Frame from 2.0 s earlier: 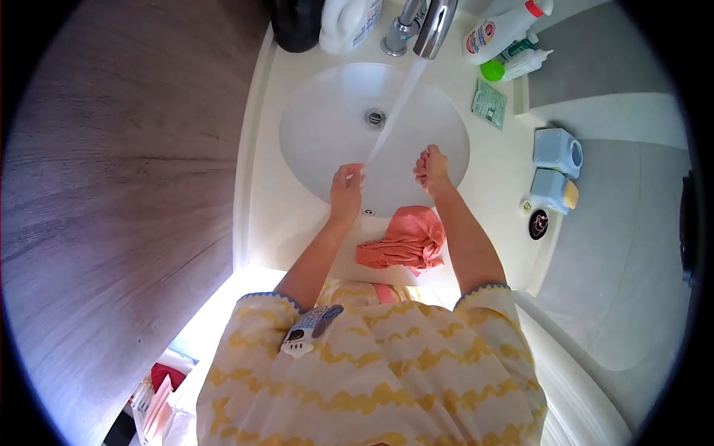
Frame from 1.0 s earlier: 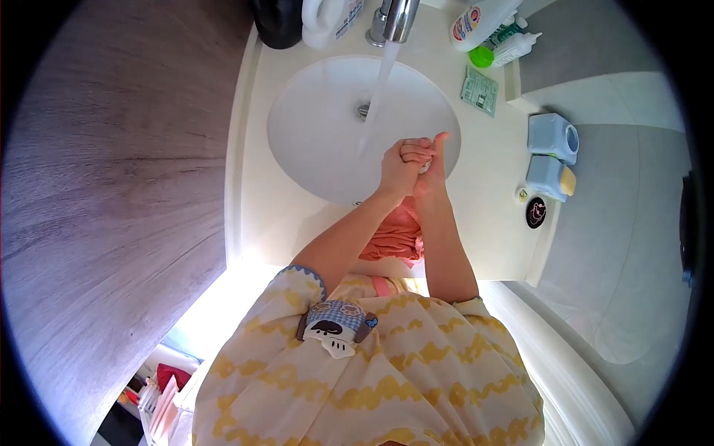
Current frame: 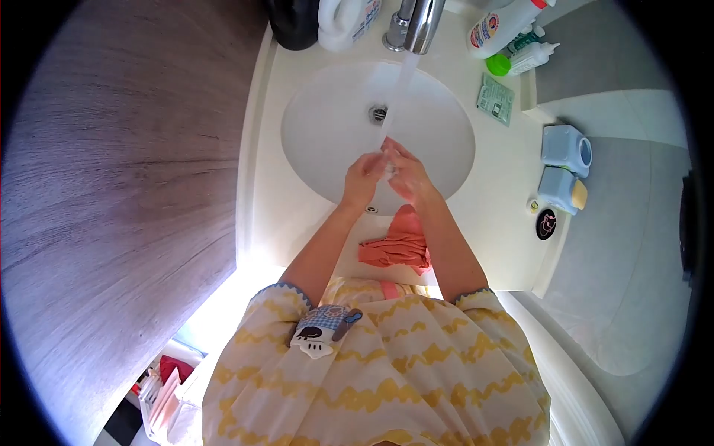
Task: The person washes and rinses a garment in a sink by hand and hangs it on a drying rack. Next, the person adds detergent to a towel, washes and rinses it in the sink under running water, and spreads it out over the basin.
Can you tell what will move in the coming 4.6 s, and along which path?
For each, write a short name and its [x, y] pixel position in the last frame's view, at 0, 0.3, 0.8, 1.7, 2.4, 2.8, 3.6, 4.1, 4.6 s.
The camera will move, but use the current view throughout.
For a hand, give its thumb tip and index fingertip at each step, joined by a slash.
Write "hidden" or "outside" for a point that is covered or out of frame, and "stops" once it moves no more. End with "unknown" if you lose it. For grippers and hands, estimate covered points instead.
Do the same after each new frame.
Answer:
small white sock: hidden [394, 183] [376, 186] [404, 195] [343, 195] [376, 180] [403, 202] [452, 379] outside
small white sock: hidden [406, 181] [418, 176] [424, 181] [354, 186] [397, 181] [479, 213] [435, 387] outside
left hand: [382, 161]/[379, 156] [385, 171]/[384, 173] [369, 165]/[381, 170] [401, 201]/[409, 176] [338, 181]/[353, 170] [365, 157]/[383, 153] [407, 179]/[417, 155] [463, 391]/[475, 379] outside
right hand: [394, 146]/[384, 139] [414, 161]/[400, 159] [431, 162]/[418, 160] [417, 184]/[409, 184] outside/[430, 1] [411, 160]/[408, 162] [483, 208]/[478, 201] [434, 392]/[432, 382] outside

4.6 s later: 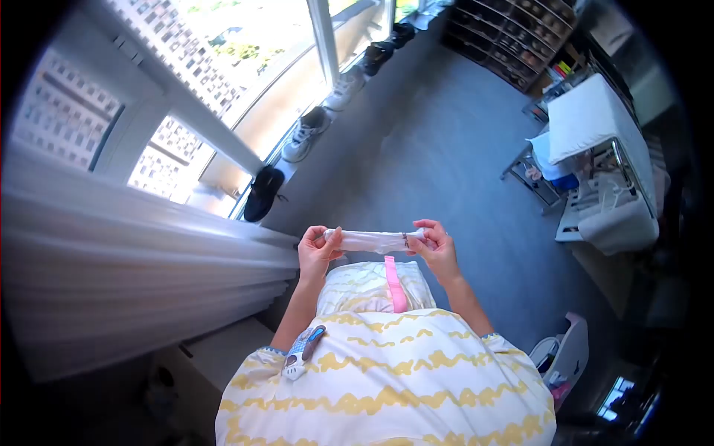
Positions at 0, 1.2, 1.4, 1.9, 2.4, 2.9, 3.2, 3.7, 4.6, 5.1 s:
small white sock: [370, 241] [575, 102] [579, 102] [606, 116] [625, 140] [623, 142] [624, 140] [623, 146] [621, 157] hidden
small white sock: [425, 239] [596, 122] [604, 129] [620, 147] [635, 165] [641, 150] [622, 165] [621, 171] [621, 171] hidden
left hand: [335, 229]/[329, 231] [557, 90]/[556, 89] [563, 100]/[566, 102] [596, 111]/[596, 115] [625, 147]/[630, 147] [618, 140]/[624, 148] [617, 140]/[623, 143] [621, 166]/[628, 167] [557, 245]/[575, 258] [450, 378]/[449, 394]
right hand: [408, 238]/[412, 240] [595, 111]/[594, 115] [594, 102]/[596, 107] [616, 123]/[618, 127] [646, 157]/[646, 158] [646, 147]/[647, 148] [619, 159]/[624, 158] [590, 192]/[593, 194] [370, 256]/[370, 259] [332, 360]/[328, 363]

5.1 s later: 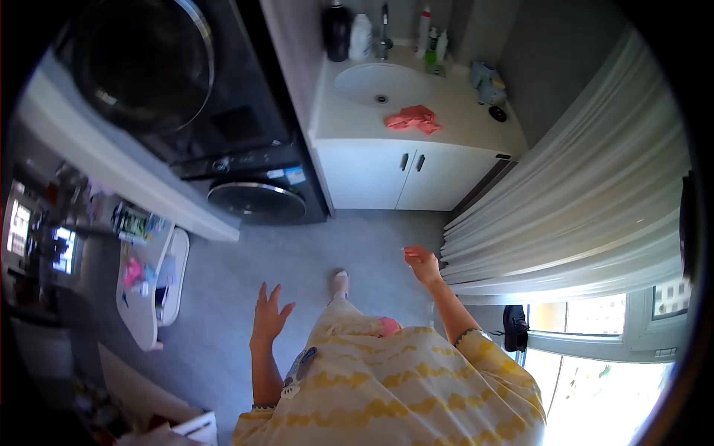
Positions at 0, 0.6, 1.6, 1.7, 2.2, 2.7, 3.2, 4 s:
coral pink towel: [414, 119] [415, 113] [373, 79] [383, 77] [402, 67] [408, 49] [436, 100] [428, 108]
left hand: [291, 303]/[279, 285] [408, 129]/[406, 104] [364, 73]/[363, 67] [377, 66]/[375, 63] [389, 56]/[385, 56] [387, 38]/[384, 38] [407, 84]/[404, 80] [419, 74]/[418, 70]
right hand: [407, 257]/[407, 251] [419, 127]/[423, 105] [385, 72]/[378, 67] [398, 70]/[392, 67] [424, 55]/[421, 59] [433, 44]/[435, 43] [480, 100]/[481, 90] [444, 86]/[462, 82]

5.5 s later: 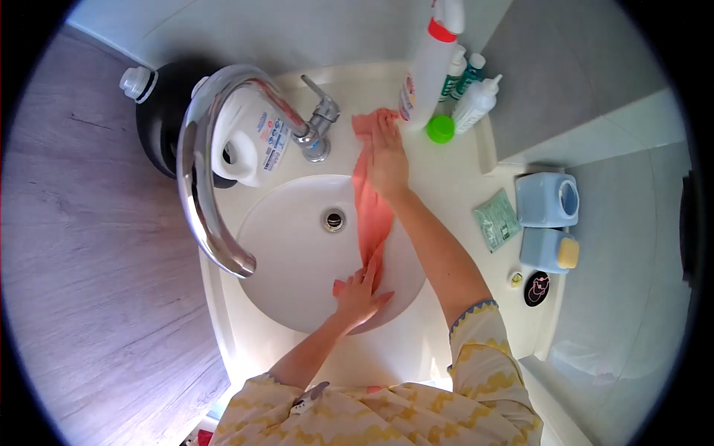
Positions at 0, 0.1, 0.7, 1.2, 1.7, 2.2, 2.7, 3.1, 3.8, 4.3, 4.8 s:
coral pink towel: [373, 203] [373, 199] [370, 194] [349, 259] [425, 275] [327, 211] [280, 261] [253, 226] [257, 229] [261, 250] [273, 188]
white detergent jug: [248, 134] [248, 134] [248, 134] [248, 134] [248, 134] [248, 134] [229, 221] [209, 258] [230, 266] [182, 223] [221, 136]
left hand: [385, 292]/[373, 261] [385, 281]/[375, 252] [395, 272]/[387, 250] [345, 297]/[345, 283] [375, 326]/[376, 307] [242, 181]/[199, 180] [226, 251]/[223, 252] [240, 273]/[239, 281] [260, 290]/[252, 288] [218, 255]/[206, 248] [235, 163]/[227, 158]
right hand: [369, 141]/[378, 116] [363, 124]/[371, 102] [338, 130]/[333, 97] [342, 214]/[332, 184] [470, 197]/[484, 176] [377, 184]/[368, 167] [297, 218]/[306, 214] [264, 129]/[267, 120] [259, 147]/[252, 147] [270, 206]/[258, 201] [319, 115]/[306, 98]

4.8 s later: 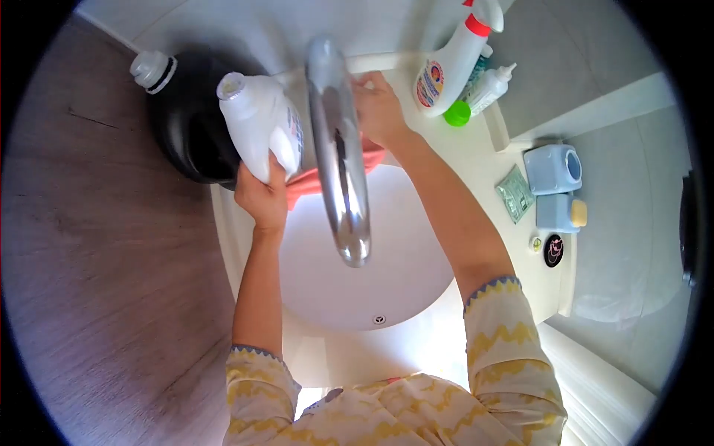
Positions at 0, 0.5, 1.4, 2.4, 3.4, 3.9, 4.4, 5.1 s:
coral pink towel: [316, 181] [329, 226] [362, 303] [362, 300] [390, 337] outside [375, 279] [393, 264]
white detergent jug: [262, 125] [284, 143] stops
left hand: [271, 157]/[259, 153] [305, 258]/[286, 244] [352, 339]/[353, 336] [343, 290]/[356, 283] [355, 367]/[345, 341] outside [328, 285]/[322, 273] [407, 275]/[392, 271]
right hand: [355, 104]/[343, 87] [398, 132]/[388, 128] [344, 71]/[341, 87] [387, 256]/[378, 258] [456, 287]/[449, 262] [563, 425]/[609, 397] [411, 273]/[411, 254] [388, 249]/[376, 254]

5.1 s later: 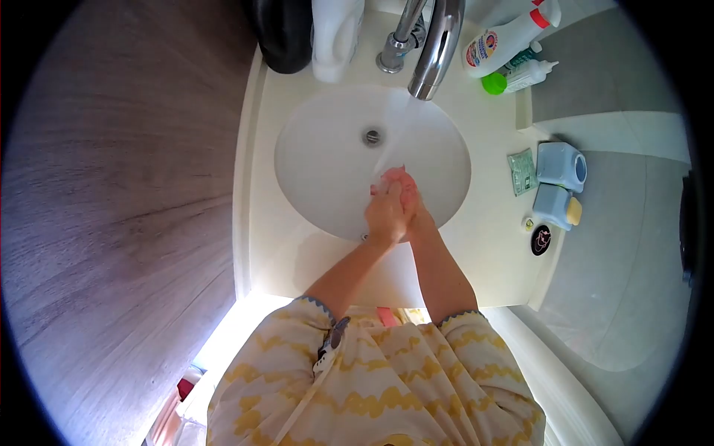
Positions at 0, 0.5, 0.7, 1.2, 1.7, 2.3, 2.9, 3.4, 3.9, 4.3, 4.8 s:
coral pink towel: [399, 184] [394, 185] [420, 184] [412, 182] [414, 193] [375, 185] [401, 185] [366, 178] [393, 171] [386, 189] [377, 181]
left hand: [410, 197]/[396, 191] [420, 191]/[411, 183] [439, 195]/[434, 185] [446, 183]/[438, 181] [440, 194]/[432, 195] [359, 169]/[351, 174] [373, 173]/[377, 166] [382, 184]/[375, 174] [386, 161]/[376, 154] [378, 192]/[371, 176] [365, 187]/[360, 166]
right hand: [399, 169]/[385, 172] [416, 162]/[393, 175] [441, 170]/[421, 175] [430, 166]/[412, 173] [419, 167]/[405, 176] [385, 158]/[381, 165] [412, 173]/[420, 171] [399, 169]/[369, 159] [392, 170]/[383, 159] [377, 181]/[372, 171] [401, 172]/[397, 169]

